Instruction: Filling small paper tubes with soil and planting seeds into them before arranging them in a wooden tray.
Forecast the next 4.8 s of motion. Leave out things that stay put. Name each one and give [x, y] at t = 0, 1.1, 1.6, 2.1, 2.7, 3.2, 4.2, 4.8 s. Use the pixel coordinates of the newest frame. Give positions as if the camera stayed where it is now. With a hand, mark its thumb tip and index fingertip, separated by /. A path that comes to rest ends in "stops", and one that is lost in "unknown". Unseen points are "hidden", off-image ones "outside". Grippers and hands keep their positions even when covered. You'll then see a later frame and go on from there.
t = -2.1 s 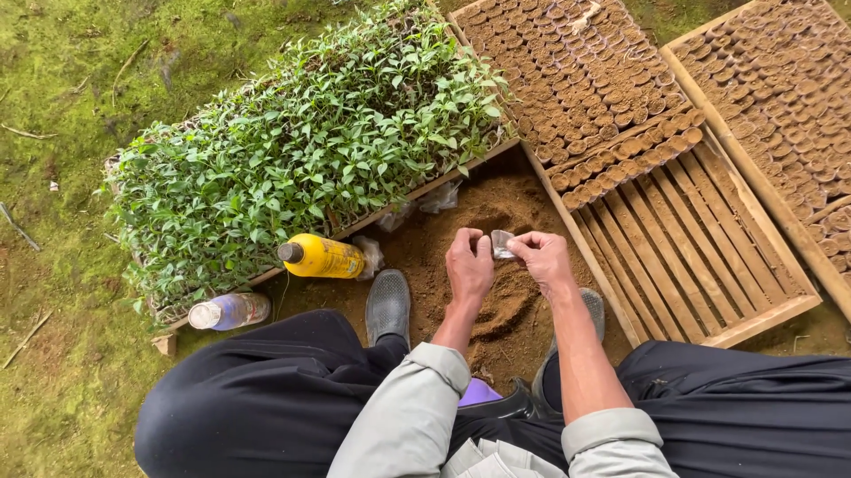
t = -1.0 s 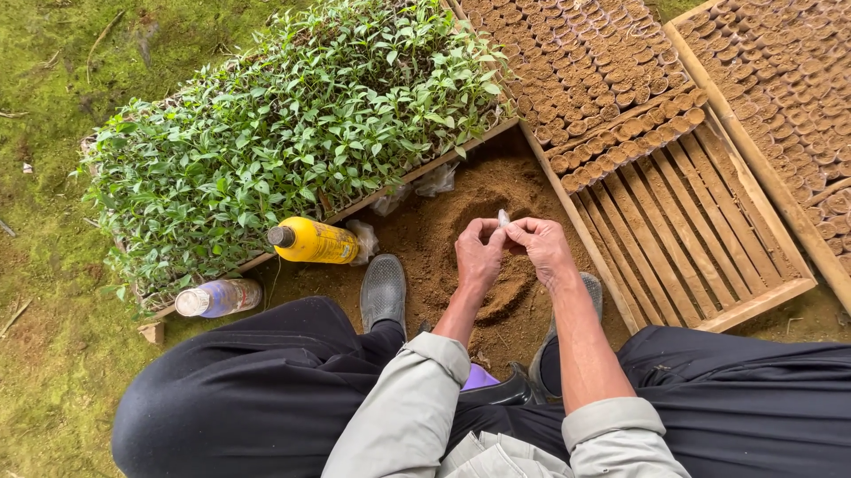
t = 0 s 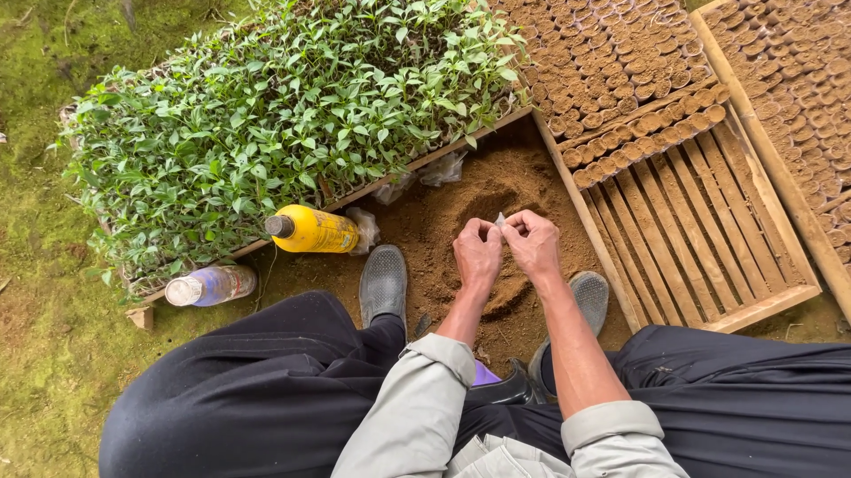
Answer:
small translucent seedling tube: [500, 222] [476, 209] [481, 214] [484, 218] [486, 224] [493, 228] [488, 231] [485, 231]
left hand: [495, 232]/[498, 233] [470, 216]/[472, 215] [475, 221]/[477, 221] [479, 225]/[482, 225] [485, 227]/[490, 227] [490, 227]/[493, 225] [481, 223]/[481, 216] [471, 223]/[471, 217]
right hand: [503, 229]/[503, 229] [468, 245]/[490, 230] [469, 255]/[472, 248] [496, 213]/[494, 207] [501, 217]/[497, 212] [496, 219]/[500, 230] [498, 221]/[499, 226] [502, 217]/[497, 216]

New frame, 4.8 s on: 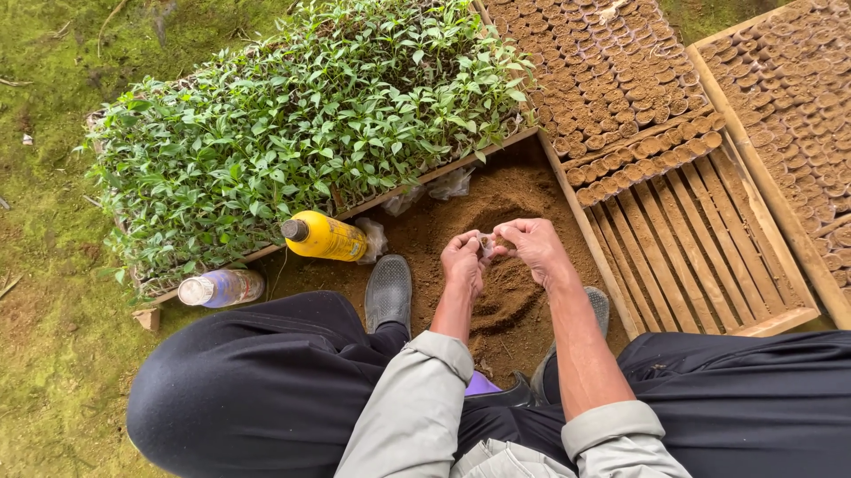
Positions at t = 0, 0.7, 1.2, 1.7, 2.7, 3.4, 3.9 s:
right hand: [502, 230]/[497, 229] [499, 232]/[493, 227] [497, 258]/[485, 257] [485, 273]/[498, 282] [496, 228]/[493, 226] [486, 241]/[489, 237] [496, 229]/[495, 227]

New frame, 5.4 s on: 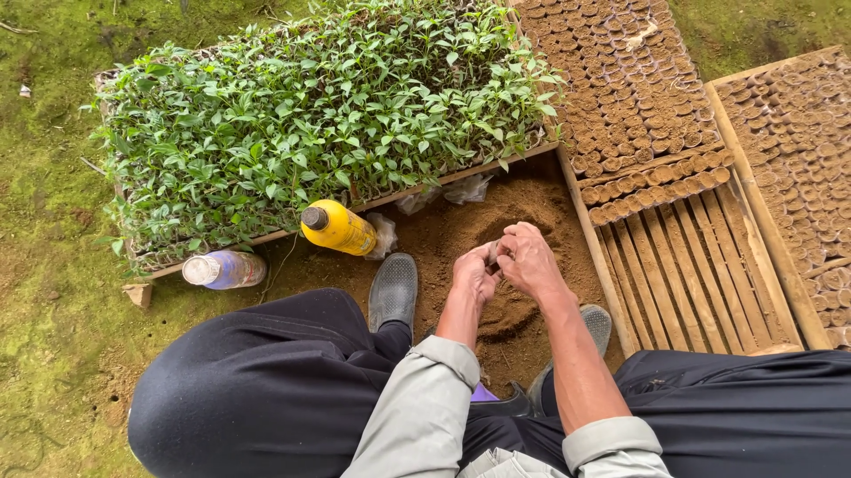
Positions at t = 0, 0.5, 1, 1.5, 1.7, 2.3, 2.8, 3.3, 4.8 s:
left hand: [489, 251]/[491, 241] [484, 243]/[489, 236] [483, 233]/[490, 226] [482, 235]/[489, 228] [485, 236]/[491, 228] [483, 237]/[489, 230] [486, 236]/[490, 229] [491, 236]/[494, 229] [482, 233]/[487, 228]
right hand: [501, 259]/[499, 259] [529, 241]/[523, 236] [470, 302]/[476, 299] [521, 239]/[521, 243] [506, 243]/[516, 243] [518, 234]/[512, 234] [515, 250]/[505, 237] [508, 241]/[514, 233] [510, 241]/[503, 231]

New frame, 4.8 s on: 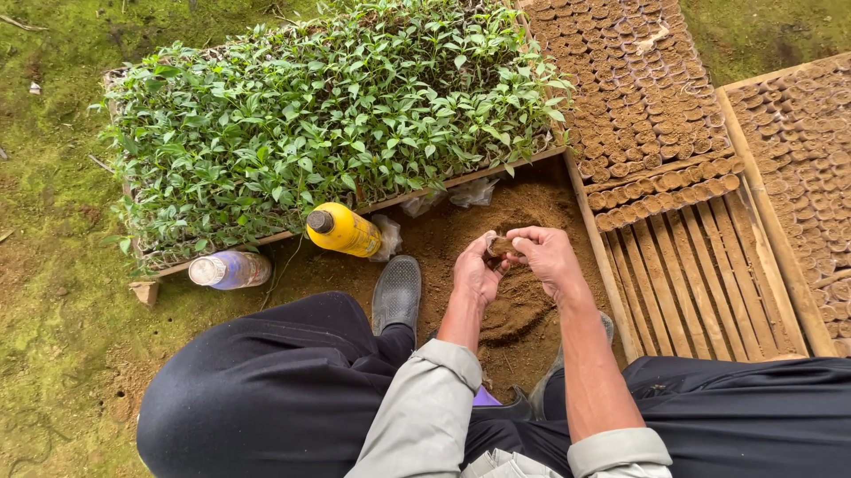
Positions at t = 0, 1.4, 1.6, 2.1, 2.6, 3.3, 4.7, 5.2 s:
small translucent seedling tube: [495, 247] [508, 251] [502, 250] [505, 253] [513, 253] [520, 261] [526, 254] [542, 248]
left hand: [486, 236]/[491, 230] [489, 239]/[501, 236] [485, 237]/[497, 235] [494, 239]/[498, 238] [498, 238]/[503, 238] [509, 240]/[517, 239] [520, 240]/[524, 240] [529, 229]/[545, 239]
right hand: [514, 244]/[508, 233] [468, 318]/[474, 308] [467, 302]/[470, 299] [525, 247]/[522, 238] [529, 241]/[528, 236] [519, 243]/[521, 251] [529, 247]/[538, 248] [546, 244]/[543, 244]

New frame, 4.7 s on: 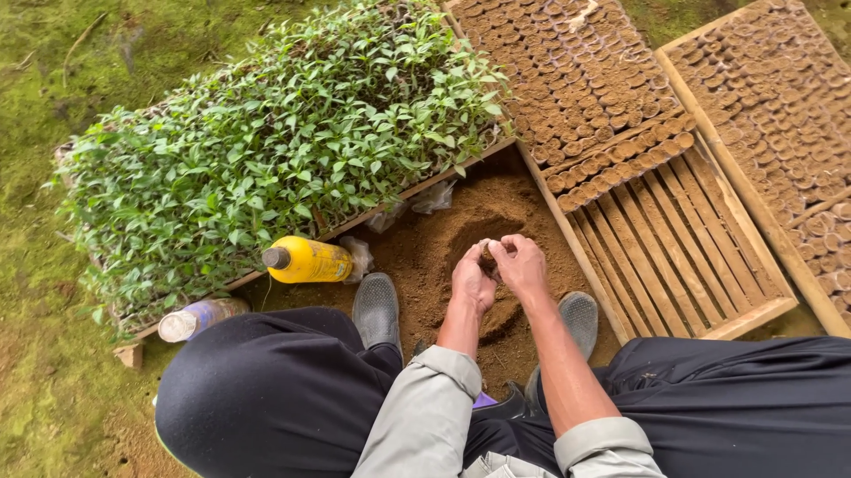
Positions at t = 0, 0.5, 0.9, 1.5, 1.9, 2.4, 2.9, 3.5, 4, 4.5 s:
small translucent seedling tube: [487, 255] [499, 247] [523, 225] [635, 194] [695, 143] [688, 150] [688, 151] [699, 152] [700, 152] [710, 122]
left hand: [481, 241]/[484, 240] [485, 230]/[502, 237] [520, 224]/[524, 230] [605, 239]/[592, 240] [620, 252]/[609, 256] [610, 256]/[605, 268] [608, 258]/[595, 268] [610, 271]/[596, 273] [610, 271]/[590, 275] [559, 257]/[559, 262]
right hand: [491, 246]/[502, 245] [506, 241]/[504, 241] [537, 223]/[535, 219] [641, 202]/[637, 202] [699, 151]/[697, 151] [684, 154]/[688, 153] [683, 153]/[692, 152] [690, 155]/[698, 154] [690, 154]/[695, 153] [652, 185]/[654, 183]

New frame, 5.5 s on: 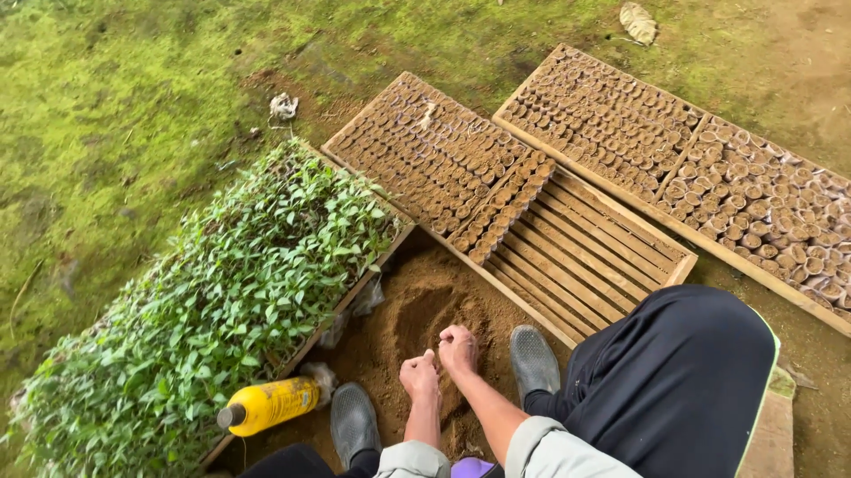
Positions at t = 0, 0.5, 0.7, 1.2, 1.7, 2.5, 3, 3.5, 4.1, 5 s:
small translucent seedling tube: hidden hidden hidden hidden [364, 298] [435, 320] [436, 321] [423, 318] [416, 331] [402, 338]
left hand: [427, 352]/[427, 361] [408, 362]/[414, 361] [397, 361]/[405, 362] [390, 354]/[395, 352] [382, 345]/[386, 343] [430, 324]/[429, 322] [427, 332]/[428, 332] [426, 329]/[417, 322] [414, 339]/[414, 338] [398, 347]/[398, 346]
right hand: [447, 342]/[440, 341] [422, 338]/[427, 346] [413, 331]/[415, 334] [375, 301]/[378, 305] [374, 302]/[373, 299] [436, 322]/[437, 319] [443, 324]/[441, 321] [430, 324]/[426, 325] [451, 322]/[461, 303] [421, 348]/[423, 345]

